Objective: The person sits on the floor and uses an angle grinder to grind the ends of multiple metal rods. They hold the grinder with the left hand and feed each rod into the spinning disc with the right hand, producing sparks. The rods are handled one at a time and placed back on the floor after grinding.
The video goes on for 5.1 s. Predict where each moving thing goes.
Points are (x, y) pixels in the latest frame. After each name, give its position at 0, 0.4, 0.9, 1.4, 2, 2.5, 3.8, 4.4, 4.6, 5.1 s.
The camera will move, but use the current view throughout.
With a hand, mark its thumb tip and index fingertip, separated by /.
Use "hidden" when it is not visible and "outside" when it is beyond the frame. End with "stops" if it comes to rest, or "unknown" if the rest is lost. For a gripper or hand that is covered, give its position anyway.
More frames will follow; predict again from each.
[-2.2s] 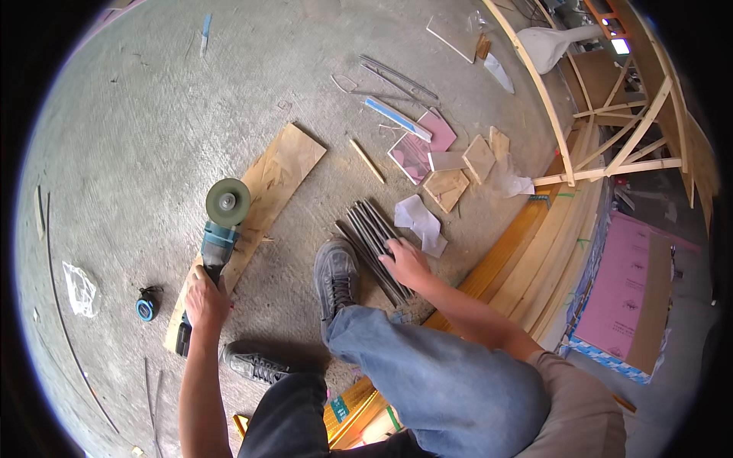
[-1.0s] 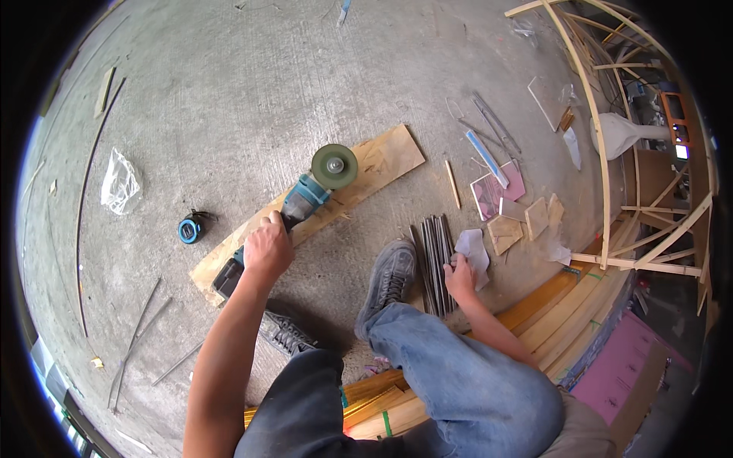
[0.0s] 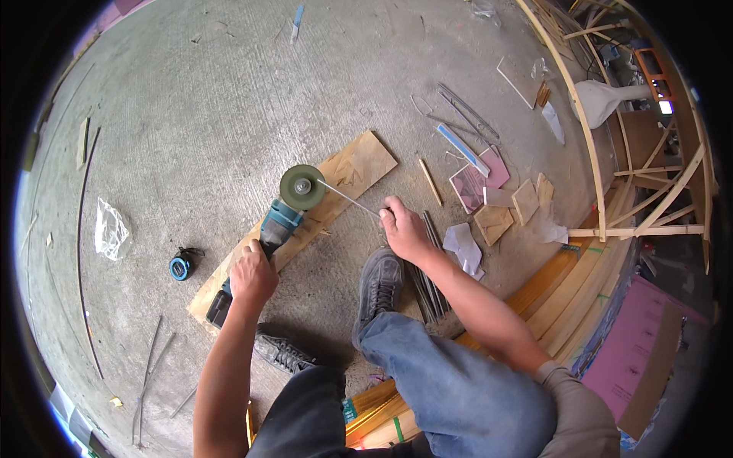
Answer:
short metal rod: (379, 216) (385, 219) (389, 213) (389, 214) (388, 215) (387, 215) (389, 215) (384, 228) (412, 222) (435, 199)
right hand: (382, 211)/(382, 207) (378, 216)/(379, 211) (378, 210)/(370, 193) (375, 212)/(362, 194) (378, 214)/(360, 199) (379, 212)/(360, 198) (380, 213)/(362, 196) (376, 212)/(360, 200) (412, 193)/(400, 179) (414, 208)/(413, 218)

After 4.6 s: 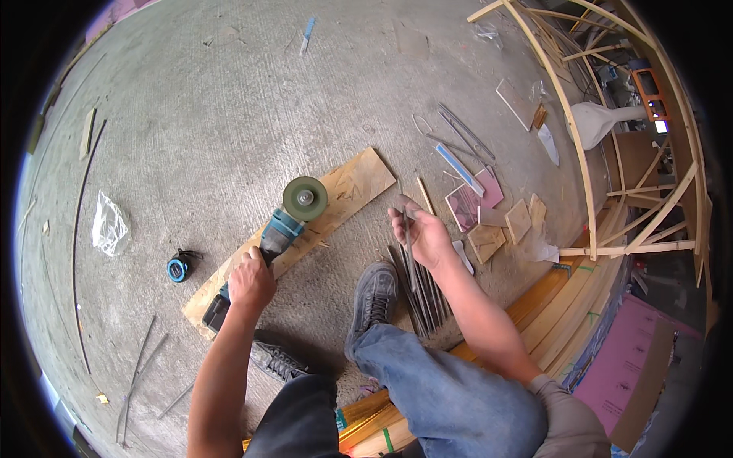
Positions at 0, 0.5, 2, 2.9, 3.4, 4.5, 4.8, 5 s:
short metal rod: (408, 238) (431, 217) (388, 237) (392, 217) (390, 223) (393, 216) stops
right hand: (409, 210)/(398, 196) (410, 225)/(408, 234) (375, 233)/(378, 226) (372, 215)/(367, 205) (371, 219)/(365, 210) (375, 213)/(364, 202) stops

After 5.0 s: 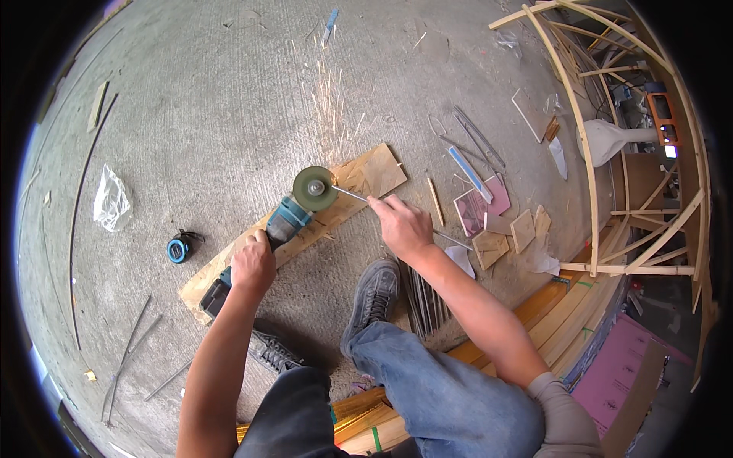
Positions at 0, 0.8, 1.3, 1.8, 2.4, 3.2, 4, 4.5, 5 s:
short metal rod: (404, 215) (399, 222) (464, 268) (470, 265) stops
short metal rod: hidden hidden hidden (435, 274) (426, 238) (397, 216) stops
right hand: (386, 211)/(372, 199) (380, 211)/(374, 205) (453, 260)/(456, 251) (433, 267)/(436, 265) (425, 237)/(425, 233) (381, 211)/(381, 200) (385, 216)/(377, 206) (386, 217)/(379, 211) (382, 213)/(381, 200)

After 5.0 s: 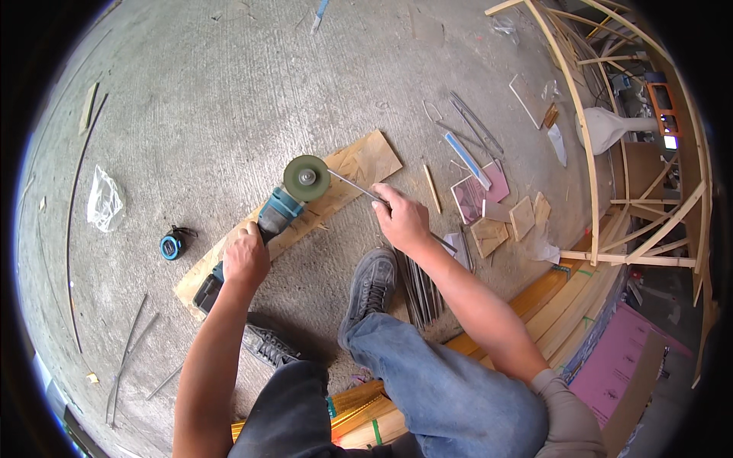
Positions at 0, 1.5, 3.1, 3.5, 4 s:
teal angle grinder: (271, 222) (269, 224) (252, 213) (252, 215) (256, 218)
short metal rod: (394, 210) (391, 215) (490, 248) (480, 242) (493, 236)
left hand: (259, 244)/(251, 234) (259, 245)/(250, 235) (249, 237)/(237, 222) stops
right hand: (376, 202)/(375, 188) (375, 204)/(375, 203) (490, 234)/(488, 230) (494, 230)/(489, 217) (470, 225)/(468, 220)

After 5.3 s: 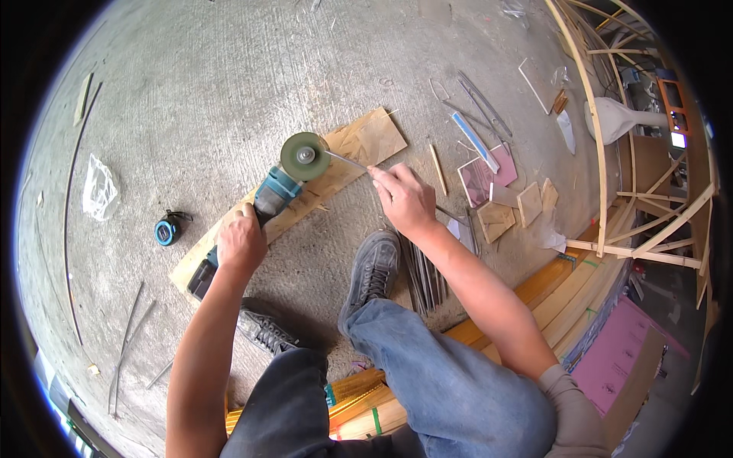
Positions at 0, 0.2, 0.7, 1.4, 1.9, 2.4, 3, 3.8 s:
short metal rod: (400, 185) (400, 188) (399, 194) (398, 187) (399, 188) (399, 193) (422, 209) (486, 240)
right hand: (380, 183)/(371, 172) (383, 184)/(372, 172) (385, 190)/(374, 175) (383, 182)/(381, 171) (386, 187)/(375, 172) (383, 189)/(376, 176) (415, 202)/(409, 203) (437, 244)/(440, 242)

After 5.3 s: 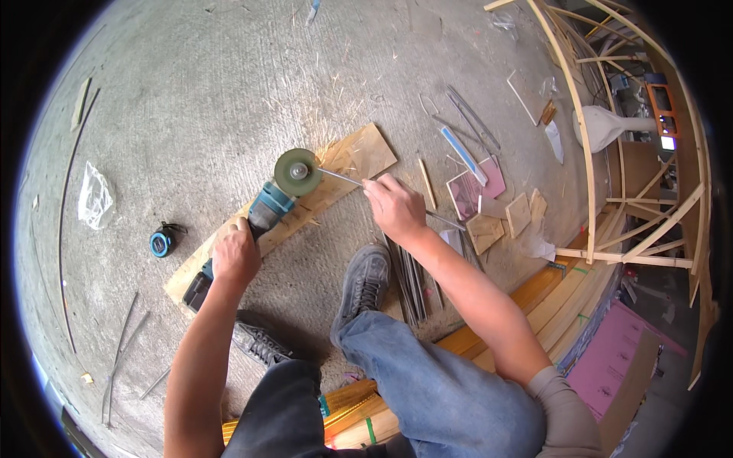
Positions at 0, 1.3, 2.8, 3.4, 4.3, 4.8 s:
short metal rod: (395, 198) (395, 198) (380, 215) (453, 187) (396, 212) (388, 205)
right hand: (371, 191)/(366, 184) (371, 191)/(365, 181) (362, 197)/(357, 211) (448, 185)/(433, 163) (391, 207)/(387, 201) (369, 194)/(369, 185)

